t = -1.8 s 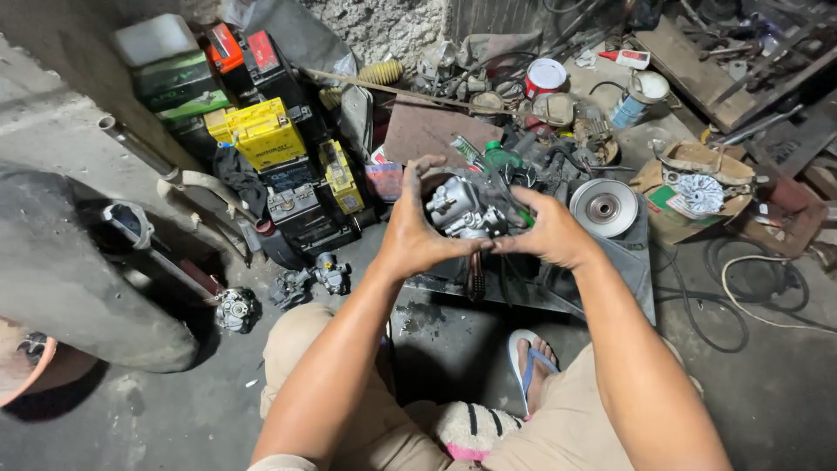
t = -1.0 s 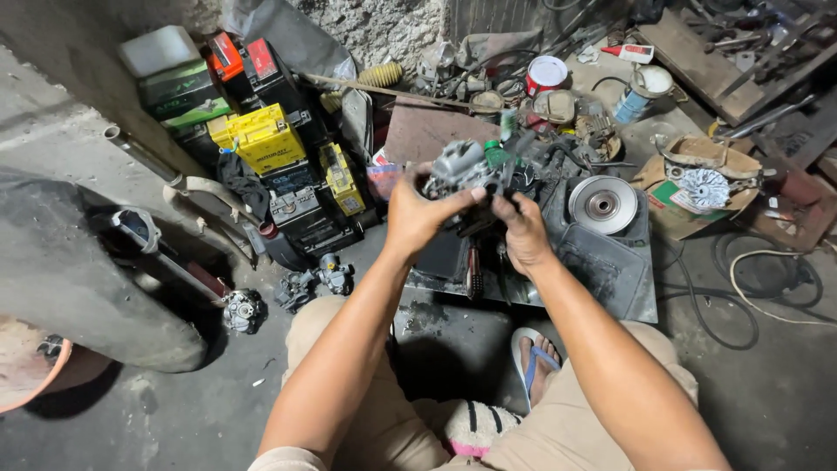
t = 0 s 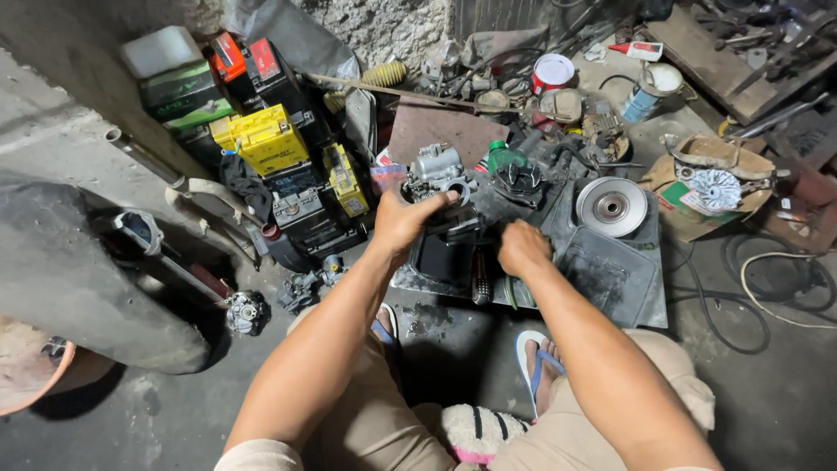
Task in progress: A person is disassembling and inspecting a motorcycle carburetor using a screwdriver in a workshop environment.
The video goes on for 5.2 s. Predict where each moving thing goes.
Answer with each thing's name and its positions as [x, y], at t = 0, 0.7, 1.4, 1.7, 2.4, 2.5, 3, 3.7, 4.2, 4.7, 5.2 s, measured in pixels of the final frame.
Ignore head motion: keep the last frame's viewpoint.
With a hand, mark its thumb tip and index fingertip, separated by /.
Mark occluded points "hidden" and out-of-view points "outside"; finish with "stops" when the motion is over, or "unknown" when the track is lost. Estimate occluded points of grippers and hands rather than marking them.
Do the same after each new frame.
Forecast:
silver metal carburetor: [441, 183] [442, 189] [451, 192] [447, 189] [430, 179] [431, 178] [443, 181] [457, 185] [461, 188] [460, 187] [452, 187]
green-handled toothbrush: [508, 188] [512, 182] [522, 178] [523, 177] [514, 182] [500, 188] [511, 181] [526, 181] [526, 182] [536, 178] [518, 190]
left hand: [463, 197]/[431, 187] [463, 206]/[434, 188] [468, 211]/[434, 187] [465, 213]/[426, 190] [451, 210]/[398, 165] [449, 214]/[400, 165] [450, 227]/[419, 157] [456, 232]/[439, 162] [454, 231]/[443, 162] [453, 234]/[437, 161] [451, 236]/[428, 162]
right hand: [510, 246]/[513, 237] [503, 181]/[526, 191] [513, 178]/[538, 188] [515, 175]/[542, 188] [510, 185]/[531, 193] [505, 192]/[528, 199] [518, 184]/[541, 194] [523, 181]/[546, 195] [531, 185]/[553, 199] [540, 181]/[562, 202] [527, 191]/[554, 202]

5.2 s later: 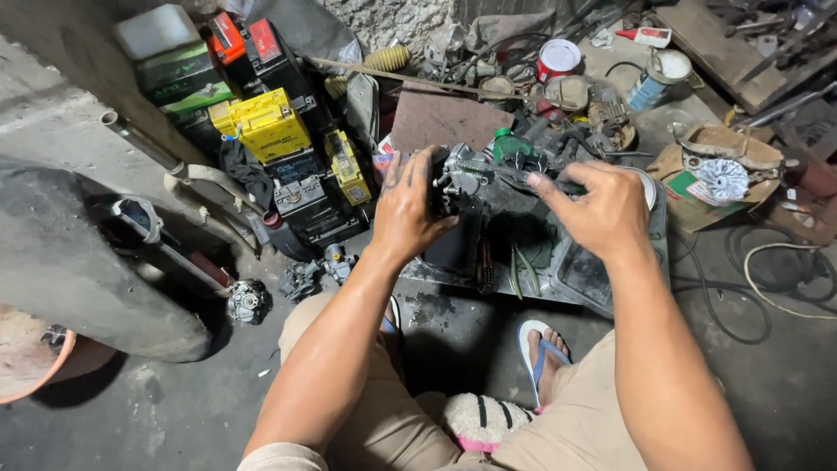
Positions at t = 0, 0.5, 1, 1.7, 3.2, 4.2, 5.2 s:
silver metal carburetor: [458, 175] [464, 179] [456, 176] [449, 175] [442, 166] [455, 178] [457, 185]
green-handled toothbrush: [526, 178] [542, 166] [552, 166] [538, 176] [540, 166] [540, 162] [538, 173]
left hand: [456, 226]/[433, 149] [464, 230]/[438, 150] [459, 219]/[430, 145] [460, 212]/[424, 146] [454, 206]/[404, 153] [461, 204]/[432, 160] [471, 206]/[431, 162]
right hand: [535, 179]/[563, 190] [550, 170]/[572, 187] [562, 169]/[588, 189] [545, 178]/[574, 188] [552, 171]/[572, 186] [553, 168]/[574, 191] [546, 174]/[576, 188]

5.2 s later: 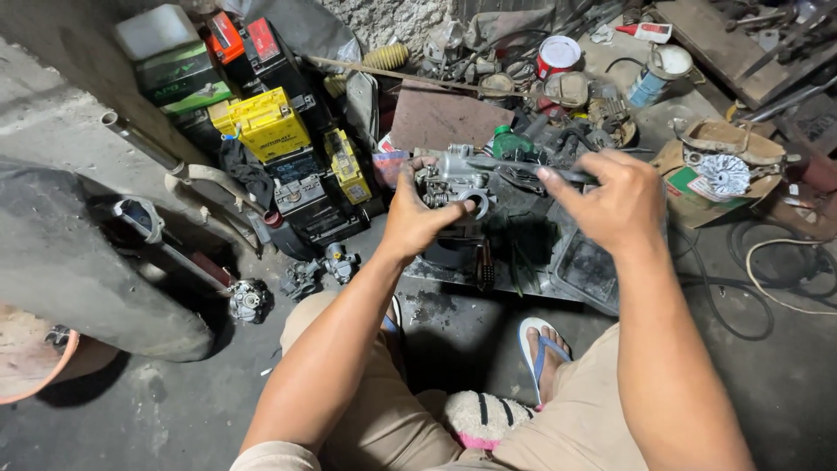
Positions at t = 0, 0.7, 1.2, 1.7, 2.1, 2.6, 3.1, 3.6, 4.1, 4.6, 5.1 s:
silver metal carburetor: [455, 182] [450, 178] [447, 181] [449, 178] [444, 173] [446, 178] [435, 180] [431, 180] [454, 190] [464, 192] [461, 188]
green-handled toothbrush: [536, 169] [521, 178] [523, 187] [534, 179] [539, 173] [533, 170] [526, 170] [531, 163] [541, 158] [555, 162] [533, 172]
left hand: [469, 202]/[429, 159] [463, 203]/[413, 162] [463, 204]/[413, 163] [464, 202]/[415, 159] [460, 197]/[411, 154] [447, 186]/[424, 152] [410, 164]/[449, 150] [396, 169]/[432, 166] [458, 220]/[442, 161] [471, 231]/[445, 142] [468, 219]/[429, 126]
right hand: [544, 169]/[574, 183] [530, 181]/[565, 187] [531, 191]/[562, 192] [544, 181]/[573, 192] [547, 173]/[577, 184] [544, 178]/[562, 195] [531, 172]/[553, 178] [533, 160]/[555, 172] [549, 157]/[577, 175] [563, 162]/[591, 177] [540, 174]/[578, 180]

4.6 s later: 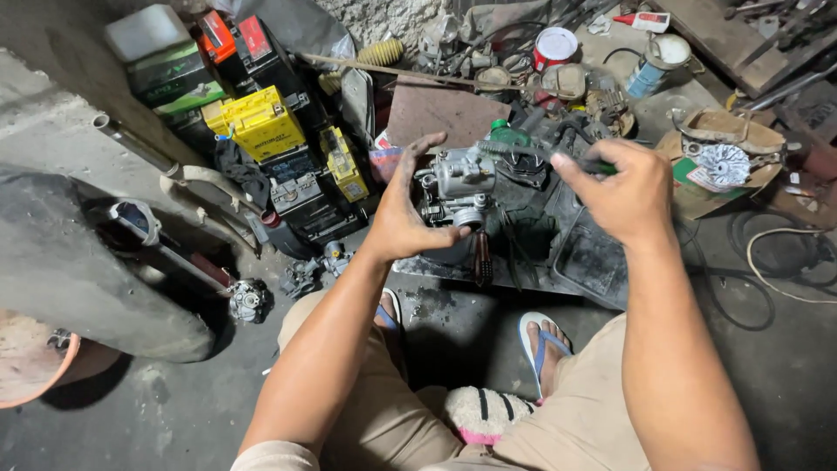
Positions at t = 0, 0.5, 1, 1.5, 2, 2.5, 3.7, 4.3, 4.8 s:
silver metal carburetor: [458, 190] [454, 186] [452, 180] [452, 182] [454, 176] [462, 174] [461, 178] [442, 183] [434, 185]
green-handled toothbrush: [549, 157] [527, 168] [526, 149] [536, 148] [543, 162] [564, 145] [544, 152] [532, 153] [525, 152]
left hand: [465, 229]/[437, 140] [462, 217]/[421, 124] [466, 206]/[418, 150] [465, 213]/[411, 154] [459, 221]/[435, 130] [464, 215]/[440, 133] [476, 220]/[437, 147] [419, 162]/[440, 174] [397, 167]/[438, 172]
right hand: [557, 157]/[587, 172] [533, 170]/[572, 175] [536, 158]/[580, 164] [546, 161]/[584, 165] [564, 165]/[594, 177] [572, 149]/[622, 170] [557, 159]/[576, 173] [548, 156]/[574, 168] [541, 159]/[562, 169]

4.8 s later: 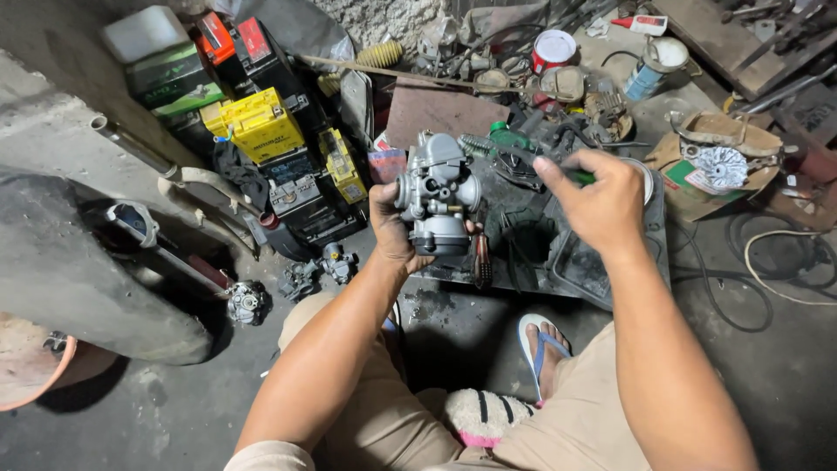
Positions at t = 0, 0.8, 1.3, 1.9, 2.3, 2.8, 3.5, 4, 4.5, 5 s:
silver metal carburetor: [437, 191] [451, 186] [470, 191] [471, 180] [467, 175] [475, 181] [469, 186] [463, 189] [468, 193] [461, 182]
green-handled toothbrush: [527, 157] [490, 155] [494, 148] [513, 139] [524, 156] [534, 156] [528, 169] [523, 176] [525, 175] [532, 168]
left hand: [400, 173]/[440, 178] [445, 185]/[447, 176] [450, 197]/[430, 177] [469, 189]/[439, 180] [492, 192]/[451, 180] [514, 191]/[463, 178] [501, 212]/[446, 167] [497, 213]/[433, 167] [497, 221]/[435, 173] [489, 211]/[428, 167]
right hand: [543, 164]/[564, 174] [466, 198]/[478, 197] [476, 206]/[501, 206] [490, 179]/[496, 179] [528, 194]/[501, 184] [559, 181]/[498, 190] [546, 177]/[566, 187] [539, 178]/[561, 196] [540, 180]/[558, 197] [553, 177]/[572, 188]

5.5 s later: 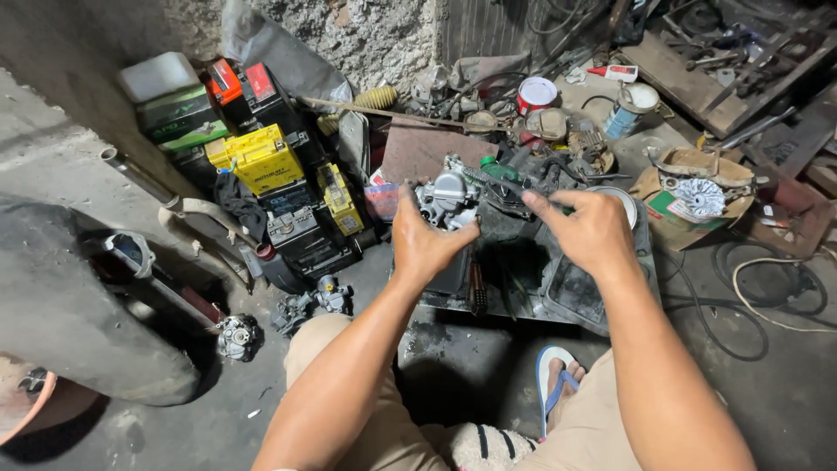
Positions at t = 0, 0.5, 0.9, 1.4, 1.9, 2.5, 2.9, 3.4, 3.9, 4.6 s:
green-handled toothbrush: [515, 188] [518, 191] [512, 196] [515, 192] [504, 205] [519, 189] [518, 192] [521, 191] [519, 184] [530, 180]
left hand: [474, 229]/[416, 189] [484, 240]/[431, 190] [486, 230]/[413, 187] [475, 219]/[426, 185] [474, 220]/[425, 188] [473, 218]/[422, 186] [471, 216]/[423, 186] [473, 217]/[427, 183] stops
right hand: [535, 194]/[549, 210] [529, 199]/[540, 216] [525, 202]/[534, 219] [529, 195]/[541, 222] [516, 205]/[534, 214] [530, 197]/[547, 209] [531, 200]/[545, 212] [532, 198]/[549, 208] [531, 192]/[543, 209] [541, 185]/[556, 200]

